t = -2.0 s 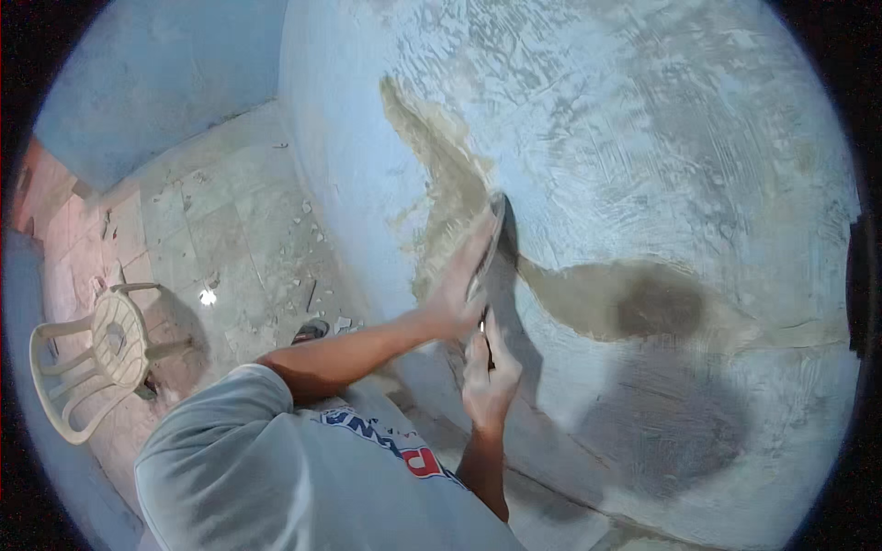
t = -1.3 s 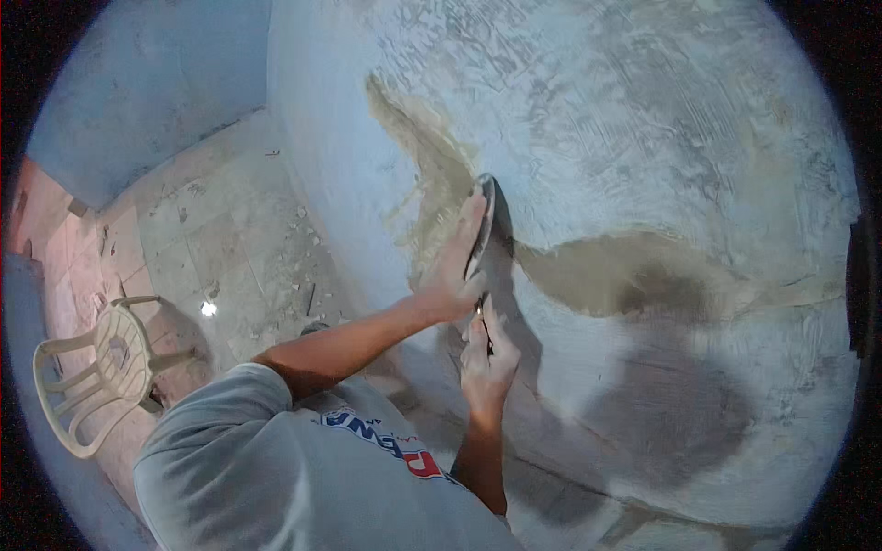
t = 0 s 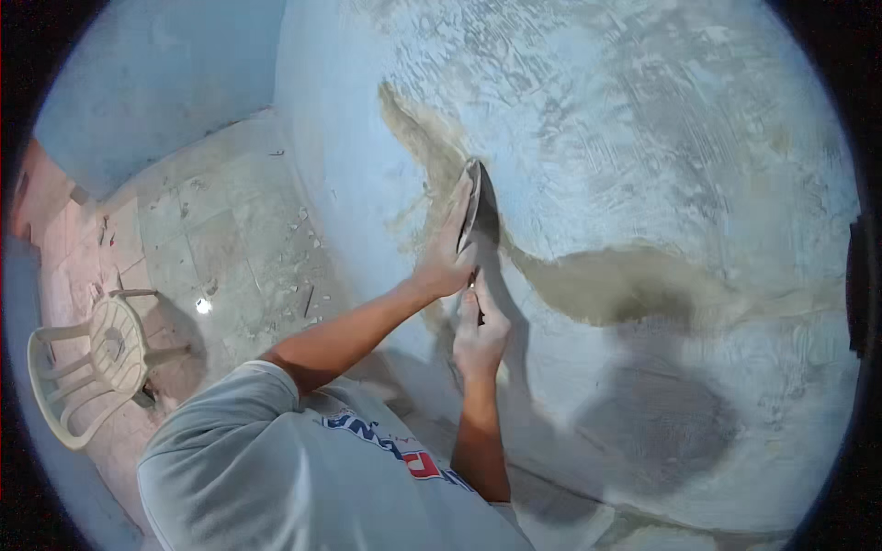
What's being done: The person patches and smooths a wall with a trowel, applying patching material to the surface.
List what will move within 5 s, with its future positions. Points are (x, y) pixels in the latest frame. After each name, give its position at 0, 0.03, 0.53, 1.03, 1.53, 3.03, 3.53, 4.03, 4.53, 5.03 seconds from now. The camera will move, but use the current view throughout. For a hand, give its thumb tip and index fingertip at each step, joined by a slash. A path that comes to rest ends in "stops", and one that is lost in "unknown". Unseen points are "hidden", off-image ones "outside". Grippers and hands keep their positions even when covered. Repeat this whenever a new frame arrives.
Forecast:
oval metal trowel: (470, 218) (471, 221) (476, 231) (471, 221) (462, 211) (434, 394) (420, 416) (413, 396) (378, 388) (392, 384)
left hand: (467, 246)/(467, 185) (468, 249)/(467, 187) (466, 253)/(467, 190) (468, 245)/(465, 183) (463, 237)/(455, 178) (442, 180)/(430, 170) (345, 334)/(332, 327) (455, 255)/(448, 209) (469, 205)/(445, 163) (471, 228)/(458, 179)
right hand: (473, 298)/(481, 275) (474, 301)/(482, 278) (476, 300)/(484, 277) (475, 295)/(482, 276) (468, 291)/(476, 269) (434, 442)/(439, 433) (431, 448)/(430, 444) (427, 440)/(432, 432) (400, 425)/(405, 416) (404, 399)/(409, 389)

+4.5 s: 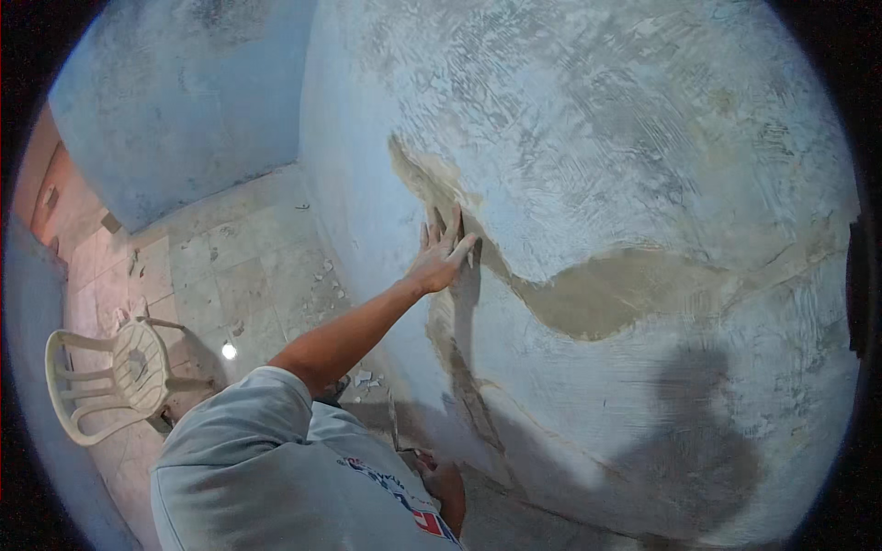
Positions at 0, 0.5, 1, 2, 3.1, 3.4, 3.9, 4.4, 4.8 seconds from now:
oval metal trowel: (394, 424) (408, 420) (455, 294) (481, 263) (463, 265) (445, 392) (455, 451) (469, 456) (435, 451)
left hand: (476, 243)/(454, 206) (479, 265)/(466, 220) (441, 264)/(449, 231) (492, 298)/(469, 235) (467, 292)/(460, 235) (471, 292)/(462, 240) (523, 255)/(512, 218) (602, 278)/(613, 226) (645, 302)/(684, 275)
right hand: (415, 460)/(421, 453) (419, 435)/(426, 426) (453, 371)/(458, 360) (490, 337)/(489, 310) (476, 337)/(479, 314) (451, 439)/(457, 426) (459, 490)/(462, 480) (473, 489)/(477, 479) (448, 482)/(453, 469)

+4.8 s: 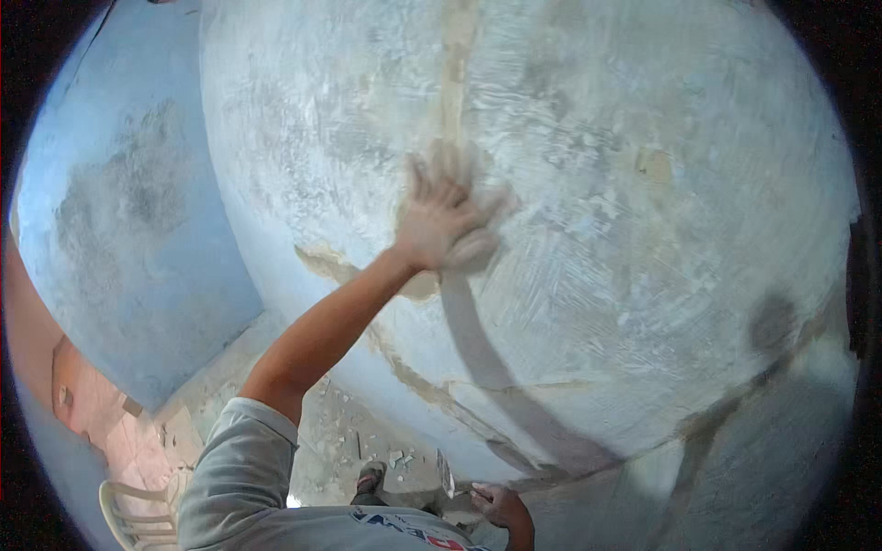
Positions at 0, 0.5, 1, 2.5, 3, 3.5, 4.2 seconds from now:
oval metal trowel: (446, 475) (454, 426) (460, 413) (462, 407) (472, 410) (479, 415) (370, 323)
left hand: (474, 235)/(480, 190) (395, 223)/(367, 191) (449, 195)/(439, 145) (476, 329)/(476, 285) (464, 338)/(441, 301) (401, 286)/(373, 264) (366, 343)/(356, 303)
right hand: (472, 498)/(475, 485) (468, 479)/(473, 472) (460, 455)/(468, 456) (442, 455)/(449, 467) (448, 458)/(454, 468) (462, 463)/(467, 475) (394, 391)/(398, 370)

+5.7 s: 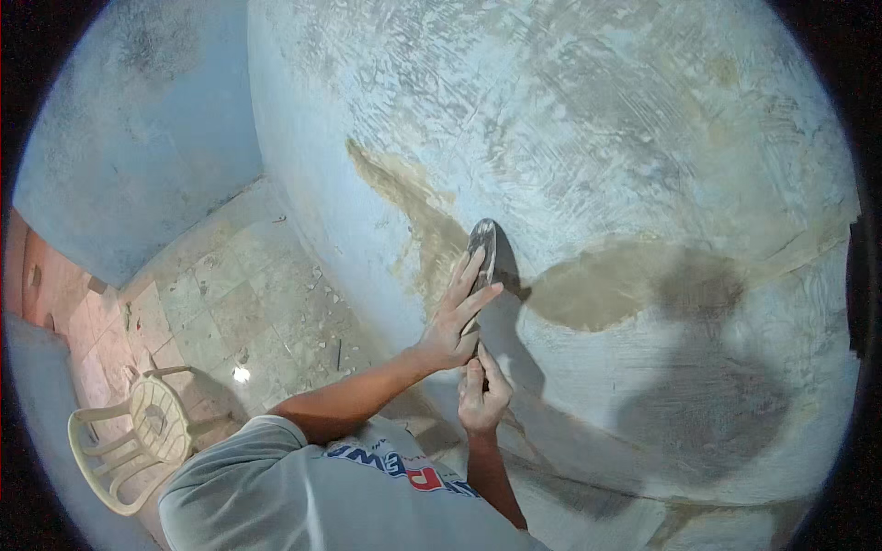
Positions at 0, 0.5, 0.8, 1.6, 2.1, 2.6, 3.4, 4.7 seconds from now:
oval metal trowel: (478, 280) (471, 262) (477, 279) (461, 258) (452, 250) (461, 270) (464, 273) (447, 248)
left hand: (467, 311)/(501, 282) (469, 292)/(500, 262) (474, 304)/(494, 261) (477, 284)/(478, 240) (466, 277)/(472, 234) (473, 294)/(476, 253) (469, 297)/(474, 256) (452, 269)/(451, 225)
right hand: (472, 359)/(474, 338) (463, 347)/(460, 327) (470, 358)/(468, 337) (459, 339)/(457, 321) (450, 341)/(451, 318) (459, 353)/(460, 329) (460, 349)/(455, 326) (454, 324)/(447, 305)

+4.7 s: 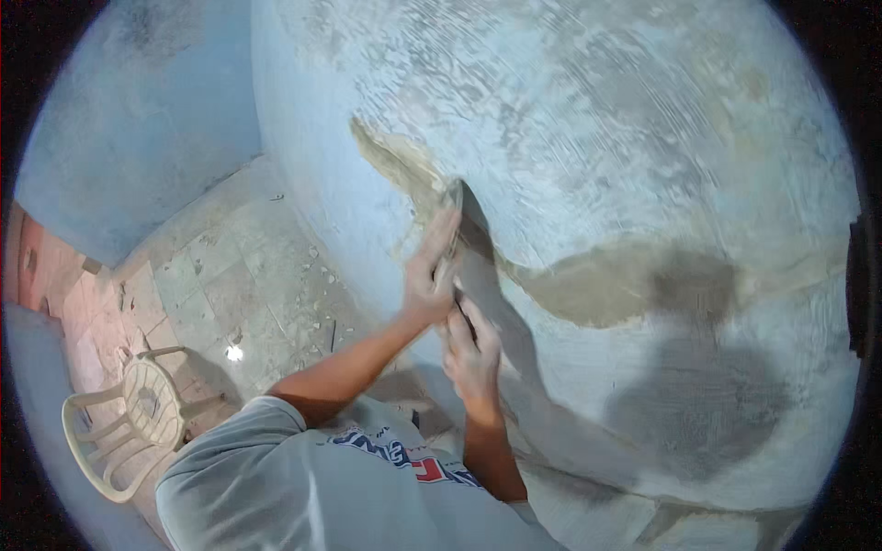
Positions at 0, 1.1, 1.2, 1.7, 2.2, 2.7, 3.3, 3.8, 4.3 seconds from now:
oval metal trowel: (451, 234) (437, 223) (435, 226) (451, 252) (433, 234) (443, 251) (448, 237) (433, 236) (442, 233)
left hand: (455, 256)/(456, 211) (446, 247)/(446, 205) (444, 247)/(443, 205) (454, 262)/(454, 219) (438, 253)/(436, 210) (443, 269)/(446, 222) (446, 259)/(455, 212) (432, 258)/(441, 208) (445, 254)/(457, 207)
right hand: (455, 312)/(448, 292) (444, 299)/(438, 283) (447, 302)/(440, 286) (451, 314)/(445, 296) (438, 306)/(433, 288) (450, 323)/(447, 303) (452, 306)/(445, 288) (442, 306)/(440, 287) (450, 302)/(449, 282)

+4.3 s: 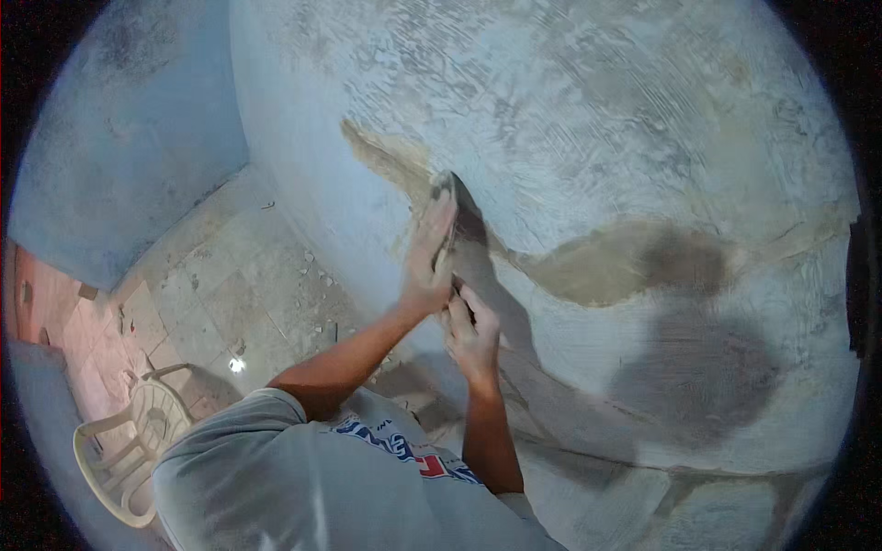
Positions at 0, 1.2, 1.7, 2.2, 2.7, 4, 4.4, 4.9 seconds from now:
oval metal trowel: (444, 227) (447, 223) (461, 247) (449, 222) (455, 235) (461, 215) (459, 200) (464, 212)
left hand: (448, 248)/(457, 201) (451, 257)/(463, 203) (459, 272)/(476, 219) (451, 256)/(468, 202) (461, 270)/(479, 215) (459, 247)/(484, 197) (461, 236)/(483, 186) (458, 251)/(486, 203)
right hand: (456, 295)/(453, 275) (456, 306)/(452, 289) (467, 318)/(460, 301) (456, 301)/(453, 283) (465, 317)/(460, 299) (460, 295)/(454, 278) (458, 284)/(453, 270) (457, 298)/(452, 280)

